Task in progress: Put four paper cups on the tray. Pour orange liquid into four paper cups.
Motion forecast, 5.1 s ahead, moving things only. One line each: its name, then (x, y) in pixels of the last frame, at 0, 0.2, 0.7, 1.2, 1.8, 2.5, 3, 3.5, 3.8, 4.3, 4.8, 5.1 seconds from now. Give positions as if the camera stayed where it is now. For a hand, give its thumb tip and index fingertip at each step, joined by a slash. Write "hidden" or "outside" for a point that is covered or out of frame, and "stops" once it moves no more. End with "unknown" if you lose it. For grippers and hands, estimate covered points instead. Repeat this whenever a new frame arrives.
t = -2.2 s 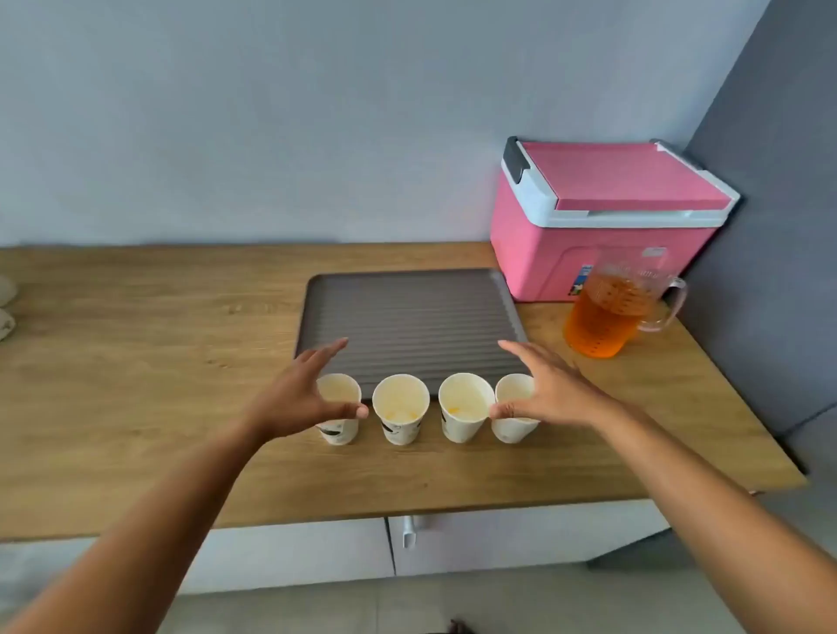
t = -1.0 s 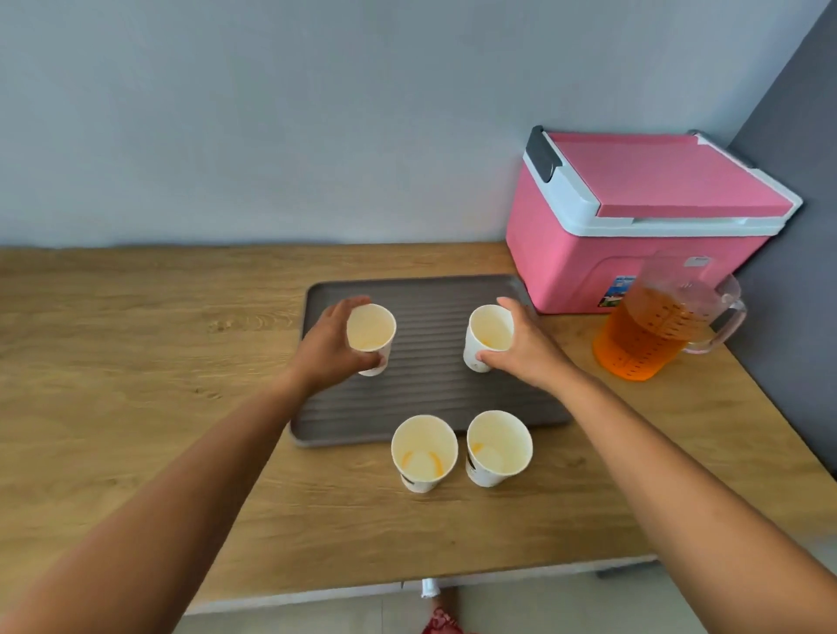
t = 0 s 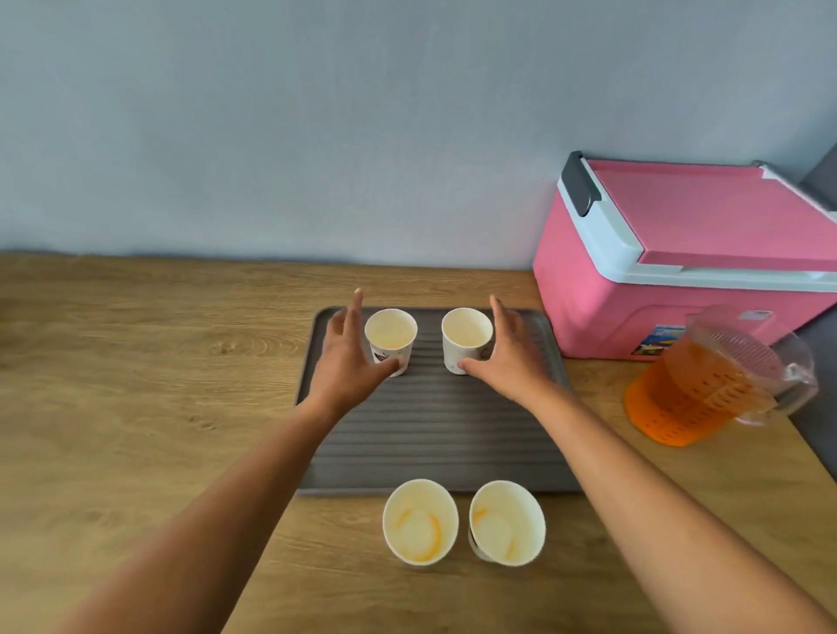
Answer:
white paper cup: (420, 523) (420, 523) (420, 523) (389, 430) (393, 413) (380, 411) stops
white paper cup: (506, 523) (506, 523) (506, 523) (487, 432) (472, 410) (480, 418) stops
clear measuring pitcher: (706, 379) (706, 379) (706, 379) (706, 379) (706, 379) (706, 379) (706, 379) (709, 381) (703, 382) (659, 395) (603, 381) (582, 379)
left hand: (403, 361)/(357, 289) (400, 405)/(374, 349) (443, 600)/(426, 456) (406, 463)/(385, 389) (408, 443)/(381, 365) (546, 413)/(553, 401) (711, 359)/(685, 345) (720, 317)/(699, 319) (704, 317)/(700, 318) (629, 332)/(644, 330) (584, 332)/(566, 321) (537, 444)/(482, 340)
right hand: (457, 364)/(495, 296) (471, 405)/(498, 343) (480, 591)/(499, 455) (472, 458)/(494, 383) (455, 435)/(483, 364) (678, 436)/(663, 424) outside (818, 370)/(785, 355) (809, 370)/(777, 361) (743, 343)/(716, 337) (664, 313)/(645, 322) (639, 309)/(625, 304)

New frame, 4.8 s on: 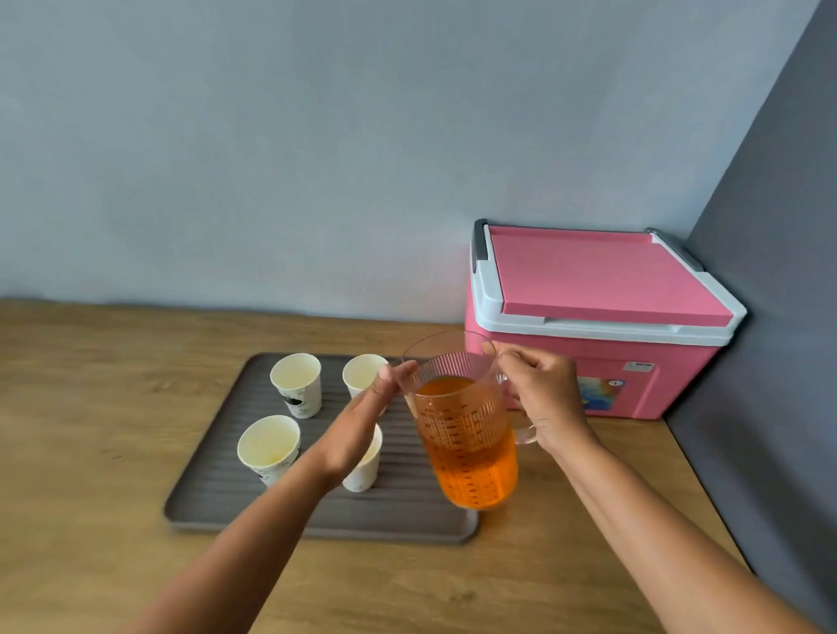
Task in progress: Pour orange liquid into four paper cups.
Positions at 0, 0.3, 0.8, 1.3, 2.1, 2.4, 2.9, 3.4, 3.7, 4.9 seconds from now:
white paper cup: (365, 461) (365, 461) (358, 445) (357, 425) (356, 431) (358, 431) (359, 431) (359, 434) (361, 435) (362, 442)
clear measuring pitcher: (460, 422) (448, 421) (457, 431) (462, 434) (469, 433) (473, 433) (471, 432) (470, 431) (471, 429) (470, 437)
left hand: (394, 367)/(417, 362) (378, 478)/(356, 379) (368, 468)/(348, 400) (370, 451)/(356, 383) (370, 456)/(356, 391) (371, 457)/(358, 391) (372, 457)/(358, 392) (373, 457)/(359, 395) (375, 459)/(361, 395) (377, 465)/(361, 403)
right hand: (502, 356)/(488, 364) (482, 353)/(466, 347) (477, 363)/(460, 359) (456, 362)/(442, 352) (443, 361)/(435, 363) (447, 360)/(441, 370) (441, 358)/(434, 364) (434, 359)/(440, 383) (432, 360)/(434, 382) (431, 368)/(426, 393)

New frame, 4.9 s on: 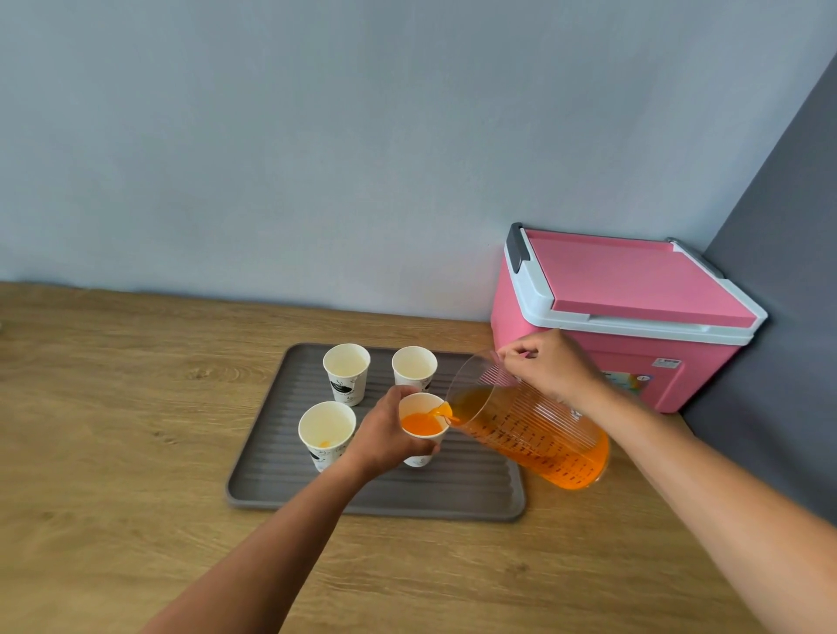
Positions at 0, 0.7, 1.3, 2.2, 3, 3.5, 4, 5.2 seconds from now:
white paper cup: (327, 434) (327, 434) (327, 434) (327, 434) (327, 434) (327, 434) (327, 434) (324, 383)
clear measuring pitcher: (527, 422) (525, 424) (526, 423) (526, 427) (511, 424) (502, 415) (486, 402) (450, 371)
left hand: (439, 447)/(420, 390) (438, 449)/(420, 393) (439, 448)/(420, 392) (440, 453)/(419, 398) (432, 453)/(408, 399) (423, 458)/(392, 373) (363, 457)/(318, 379) (356, 402)/(319, 345)
right hand: (497, 357)/(498, 379) (494, 360)/(494, 381) (494, 359)/(499, 379) (495, 363)/(489, 371) (519, 352)/(508, 346) (509, 343)/(498, 339) (485, 331)/(471, 329) (433, 296)/(430, 302)

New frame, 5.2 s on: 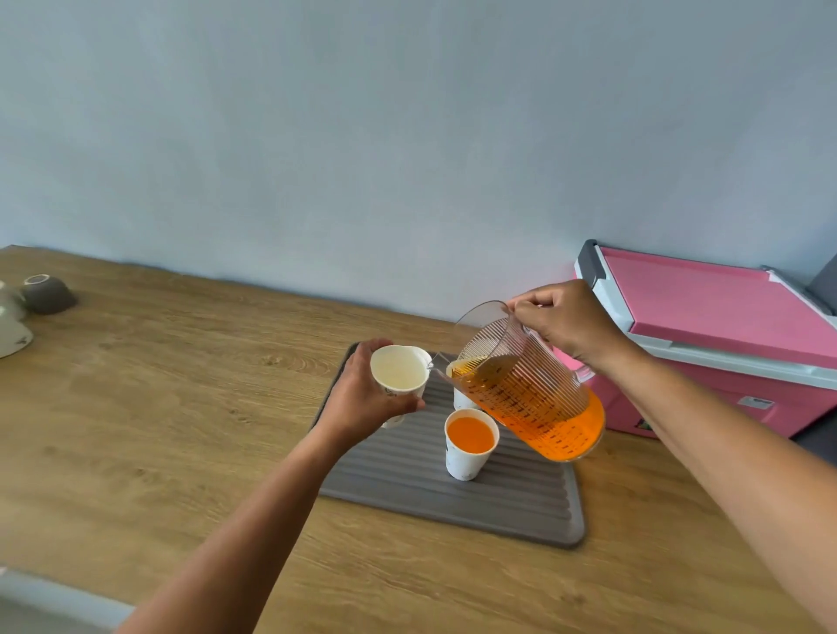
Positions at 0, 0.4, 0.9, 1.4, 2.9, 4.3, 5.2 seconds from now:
white paper cup: (399, 382) (402, 387) (402, 393) (404, 396) (411, 406) (414, 413) (415, 419)
clear measuring pitcher: (523, 384) (515, 383) (513, 384) (516, 386) (520, 392) (523, 397) (523, 406)
left hand: (427, 405)/(392, 345) (427, 413)/(395, 354) (425, 415)/(394, 356) (428, 417)/(396, 359) (434, 424)/(402, 370) (440, 429)/(407, 377) (439, 436)/(408, 384)
right hand: (512, 308)/(508, 313) (489, 309)/(485, 318) (482, 314)/(480, 328) (483, 316)/(483, 332) (480, 319)/(488, 332) (483, 324)/(490, 337) (482, 334)/(492, 345)

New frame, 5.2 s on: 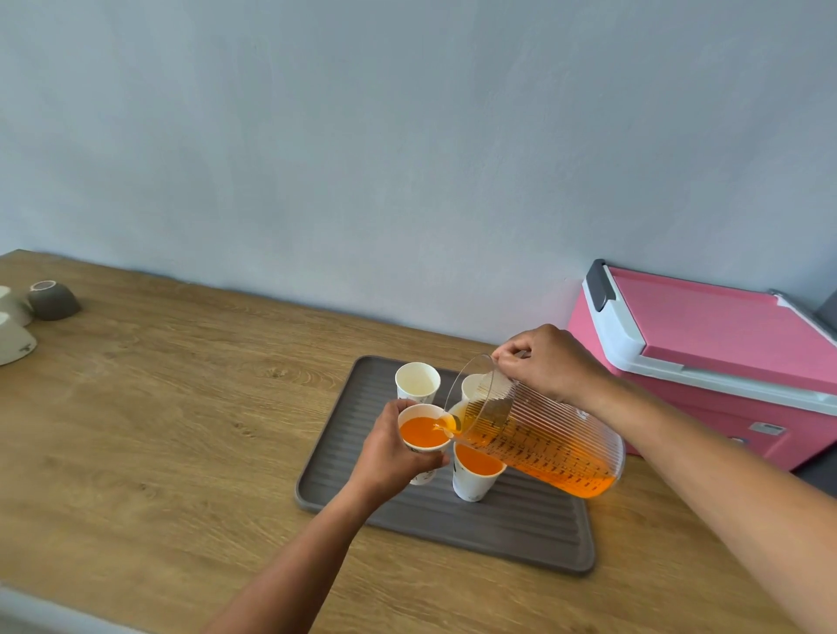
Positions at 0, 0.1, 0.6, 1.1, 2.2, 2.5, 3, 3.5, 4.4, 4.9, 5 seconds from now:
white paper cup: (417, 384) (417, 384) (417, 384) (417, 384) (417, 384) (417, 384) (418, 380) (428, 354) (441, 360) stops
white paper cup: (424, 439) (424, 440) (425, 440) (424, 432) (408, 446) stops
clear measuring pitcher: (536, 430) (536, 431) (535, 432) (532, 429) (535, 420) (539, 417) (539, 406) (537, 391) (546, 385) stops
left hand: (449, 457)/(417, 403) (450, 458)/(417, 403) (451, 459)/(419, 403) (447, 451)/(414, 396) (434, 489)/(398, 402) (402, 391)/(371, 362) (434, 408)/(411, 360) (442, 384)/(425, 333) (460, 394)/(447, 344) (461, 399)/(449, 348) (460, 401)/(450, 350)
right hand: (495, 355)/(504, 366) (498, 359)/(504, 369) (497, 362)/(502, 373) (505, 354)/(497, 360) (540, 344)/(528, 352) (545, 341)/(533, 348) (547, 332)/(536, 335) (536, 317)/(528, 324) (524, 319)/(526, 334) stops

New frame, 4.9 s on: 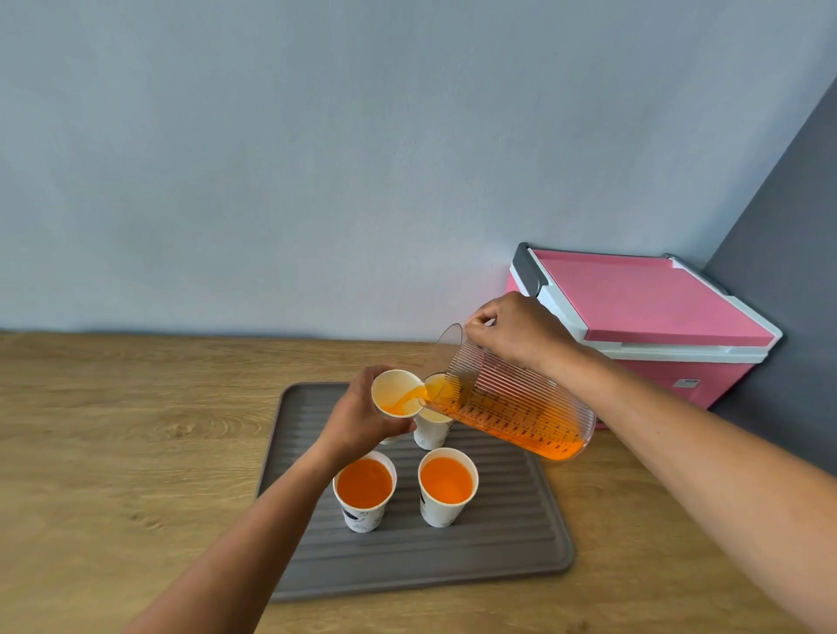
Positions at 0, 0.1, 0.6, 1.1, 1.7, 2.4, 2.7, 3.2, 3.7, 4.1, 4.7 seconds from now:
white paper cup: (396, 401) (397, 403) (400, 406) (401, 409) (397, 410) (396, 410) (397, 411) (396, 414) (395, 415) (392, 411) (368, 415)
clear measuring pitcher: (510, 396) (510, 397) (514, 402) (515, 402) (511, 400) (510, 400) (510, 398) (510, 400) (507, 402) (502, 406) (489, 397)
left hand: (417, 423)/(394, 367) (417, 425)/(395, 368) (419, 430)/(397, 373) (421, 431)/(396, 375) (419, 429)/(393, 375) (419, 428)/(392, 374) (419, 428)/(393, 375) (419, 429)/(392, 379) (417, 428)/(391, 379) (414, 424)/(386, 377) (390, 429)/(364, 385)

